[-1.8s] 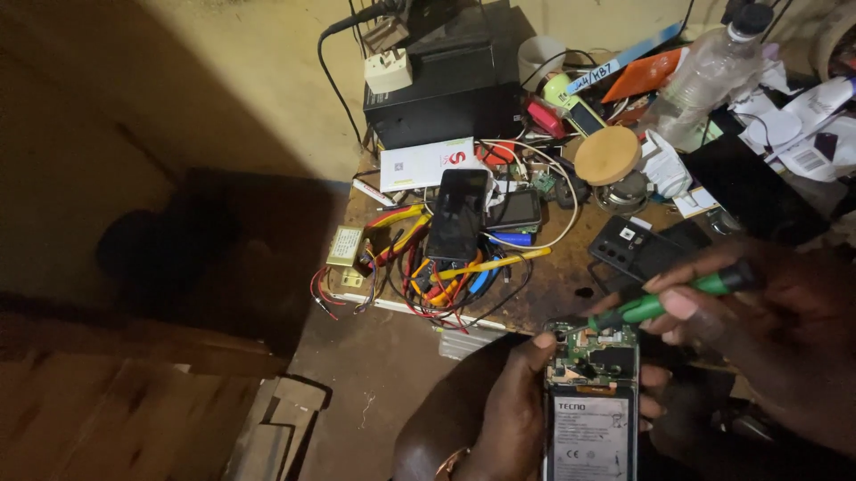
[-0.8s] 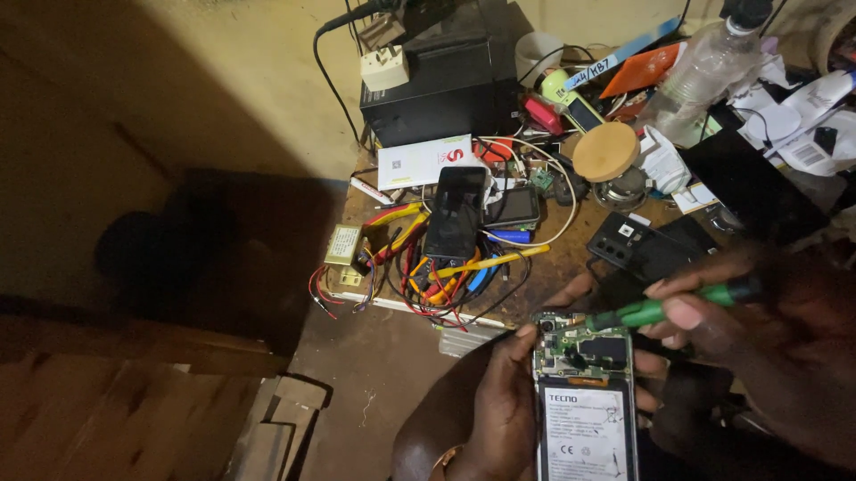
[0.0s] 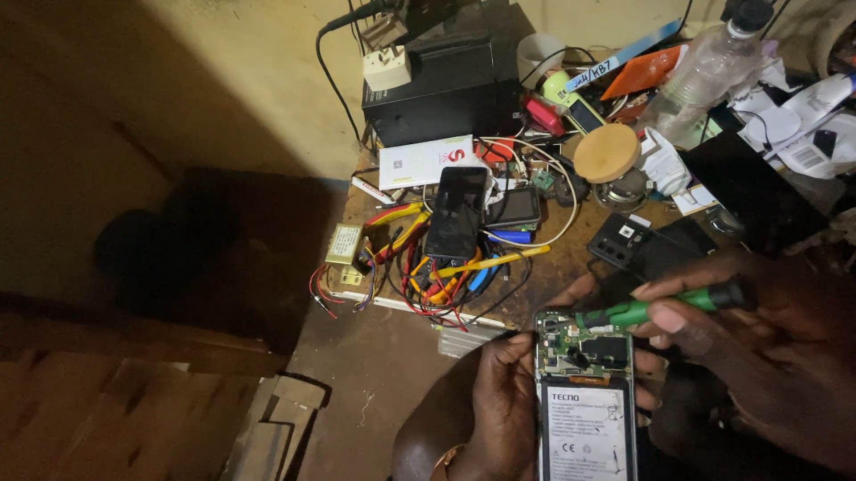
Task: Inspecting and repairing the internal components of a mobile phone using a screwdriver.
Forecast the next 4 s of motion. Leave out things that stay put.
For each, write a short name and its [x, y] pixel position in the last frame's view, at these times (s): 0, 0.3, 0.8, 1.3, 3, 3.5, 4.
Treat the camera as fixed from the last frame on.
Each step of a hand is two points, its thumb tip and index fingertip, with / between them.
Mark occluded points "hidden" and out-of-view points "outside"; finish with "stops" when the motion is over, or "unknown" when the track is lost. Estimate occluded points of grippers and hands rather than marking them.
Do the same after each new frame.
opened Tecno phone: [586, 401] [584, 401] [593, 400] [603, 403] hidden hidden [545, 396]
green screwdriver: [655, 307] [653, 321] [657, 321] [672, 323] hidden hidden [604, 368]
left hand: [528, 333]/[591, 281] [528, 337]/[591, 279] [545, 325]/[582, 281] [568, 334]/[591, 279] unknown
right hand: [662, 308]/[647, 298] [662, 329]/[646, 308] [667, 340]/[644, 316] [687, 324]/[666, 312] unknown

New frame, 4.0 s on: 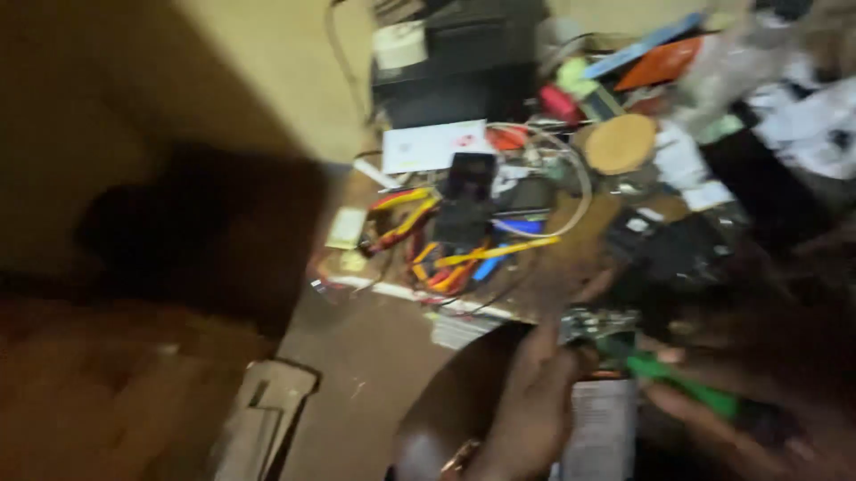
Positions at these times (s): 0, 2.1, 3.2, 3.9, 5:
opened Tecno phone: [599, 394] [653, 412] [647, 410] stops
green screwdriver: [675, 381] [785, 420] [754, 383] [753, 384] [745, 382]
left hand: [594, 345]/[614, 284] [667, 360]/[687, 301] [664, 351]/[670, 310] [662, 351]/[664, 355] [655, 349]/[663, 337]
right hand: [679, 403]/[669, 353] [768, 426]/[759, 368] [747, 408]/[718, 337] [733, 402]/[688, 351] [724, 409]/[719, 330]

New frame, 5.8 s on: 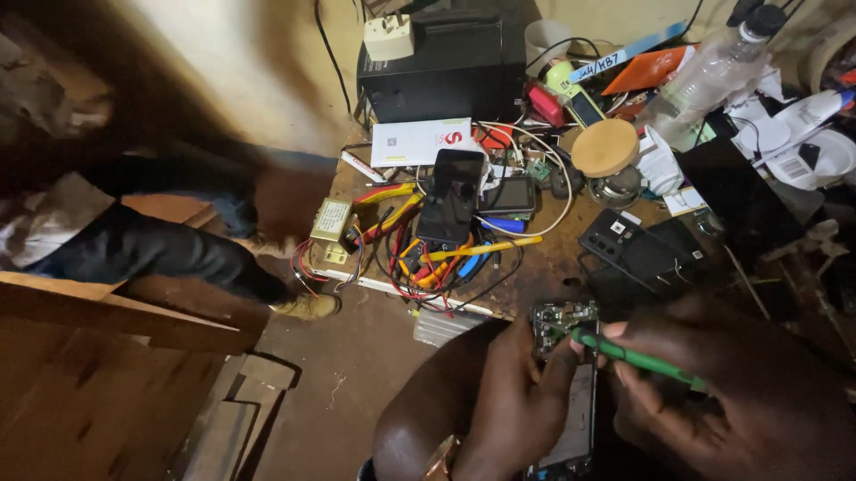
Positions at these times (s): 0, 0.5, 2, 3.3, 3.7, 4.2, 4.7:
opened Tecno phone: [572, 390] [580, 395] [545, 366] [526, 361] [536, 363] [532, 357] [561, 307]
green screwdriver: [637, 358] [649, 354] [735, 240] hidden hidden hidden [853, 268]
left hand: [573, 335]/[581, 329] [584, 339]/[591, 329] [543, 310]/[551, 285] [523, 306]/[542, 293] [528, 310]/[561, 302] [515, 300]/[519, 280] [495, 268]/[474, 230]
right hand: [630, 380]/[607, 322] [621, 370]/[608, 333] [747, 251]/[750, 233] [720, 264]/[725, 239] [717, 257]/[720, 243] [607, 339]/[587, 268] [568, 371]/[569, 245]

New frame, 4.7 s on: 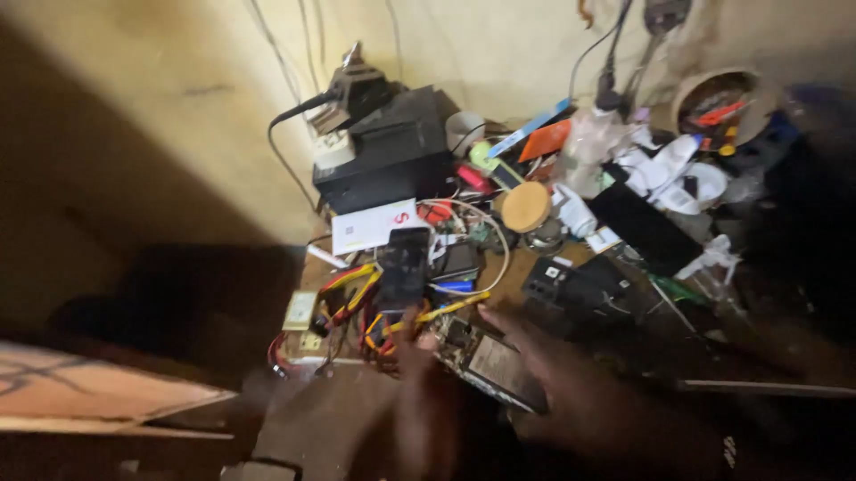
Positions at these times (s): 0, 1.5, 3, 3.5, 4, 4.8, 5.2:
opened Tecno phone: [490, 361] [619, 230] [549, 300] [547, 374] [548, 374] [556, 313] [579, 276]
orange and white Xiaomi box: hidden [487, 242] [492, 288] [511, 334] [516, 339] [433, 269] [420, 262]
left hand: [431, 336]/[415, 305] [432, 219]/[430, 197] [520, 281]/[514, 252] [530, 331]/[540, 300] [533, 329]/[546, 306] [413, 233]/[434, 237] [384, 234]/[414, 230]
right hand: [497, 418]/[482, 307] [614, 297]/[639, 172] [559, 305]/[568, 227] [594, 364]/[515, 311] [575, 350]/[519, 318] [560, 360]/[569, 274] [568, 324]/[591, 259]

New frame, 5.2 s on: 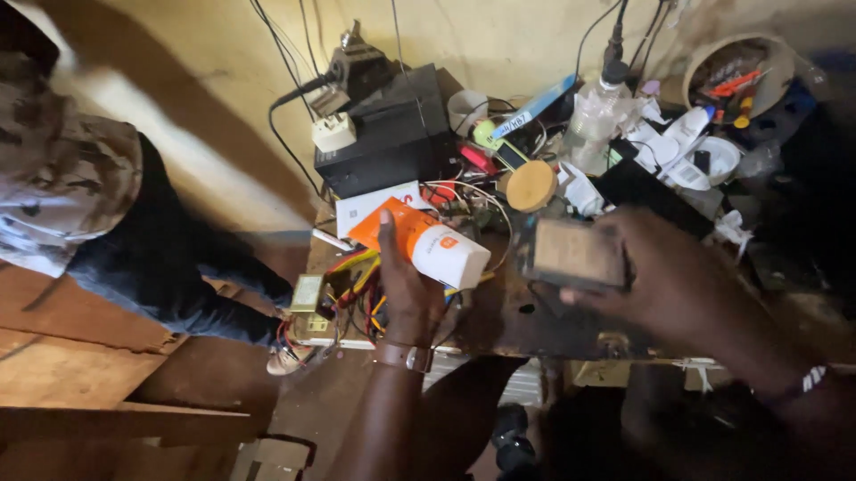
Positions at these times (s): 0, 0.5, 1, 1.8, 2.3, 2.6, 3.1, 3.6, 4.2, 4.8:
opened Tecno phone: [582, 254] [599, 257] [618, 247] [615, 247] [558, 361] [464, 278] [427, 273] [425, 273] [424, 271] [530, 326]
orange and white Xiaomi box: [421, 243] [424, 245] [428, 245] [500, 282] stops
black phone back frame: [584, 278] [584, 278] [584, 278] [584, 278] [584, 278] [584, 278] [584, 278] [571, 272] [624, 247] [616, 268]
left hand: [385, 216]/[415, 211] [394, 216]/[407, 213] [393, 220]/[430, 212] [496, 237]/[448, 199] [565, 356]/[581, 319] [466, 274]/[473, 244] [423, 252]/[424, 248] [423, 251]/[423, 247] [389, 247]/[432, 237] [460, 329]/[517, 275]
right hand: [571, 303]/[594, 237] [608, 305]/[617, 248] [618, 295]/[644, 241] [622, 296]/[637, 233] [591, 372]/[543, 261] [624, 292]/[613, 240] [584, 308]/[589, 245] [565, 297]/[570, 238] [612, 262]/[620, 227] [653, 268]/[602, 239]

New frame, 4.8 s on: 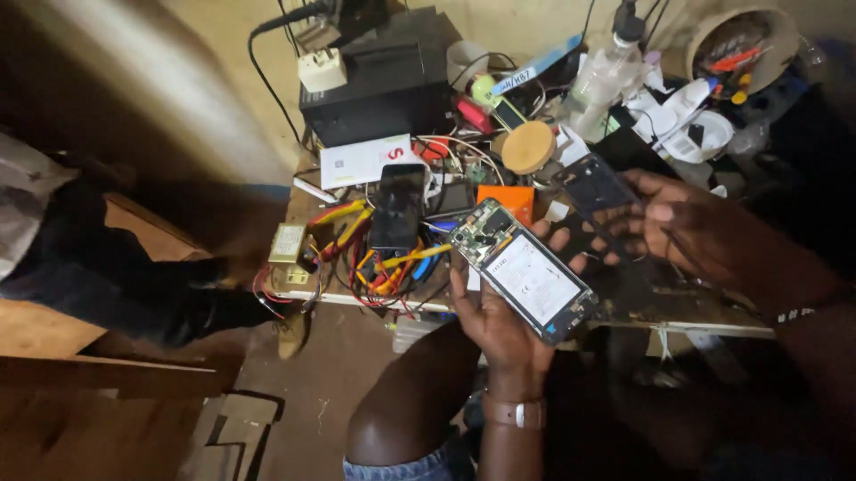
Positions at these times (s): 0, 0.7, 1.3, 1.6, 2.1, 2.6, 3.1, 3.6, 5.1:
opened Tecno phone: [523, 271] [523, 279] [489, 279] [479, 280] [506, 278] [510, 282] [511, 272] [517, 266] [607, 277]
black phone back frame: [618, 211] [526, 238] [599, 190] [631, 188] [598, 201] [525, 247] [503, 259] [510, 256] [597, 267]
left hand: [452, 272]/[513, 220] [486, 277]/[505, 237] [462, 270]/[493, 238] [471, 267]/[477, 241] [465, 271]/[491, 232] [456, 282]/[495, 240] [460, 278]/[503, 241] [463, 273]/[519, 236] [603, 310]/[615, 262]
right hand: [650, 217]/[597, 191] [535, 280]/[553, 197] [587, 230]/[619, 159] [609, 220]/[646, 157] [585, 236]/[616, 172] [518, 289]/[533, 213] [498, 304]/[506, 229] [506, 298]/[509, 219] [597, 200]/[590, 207]

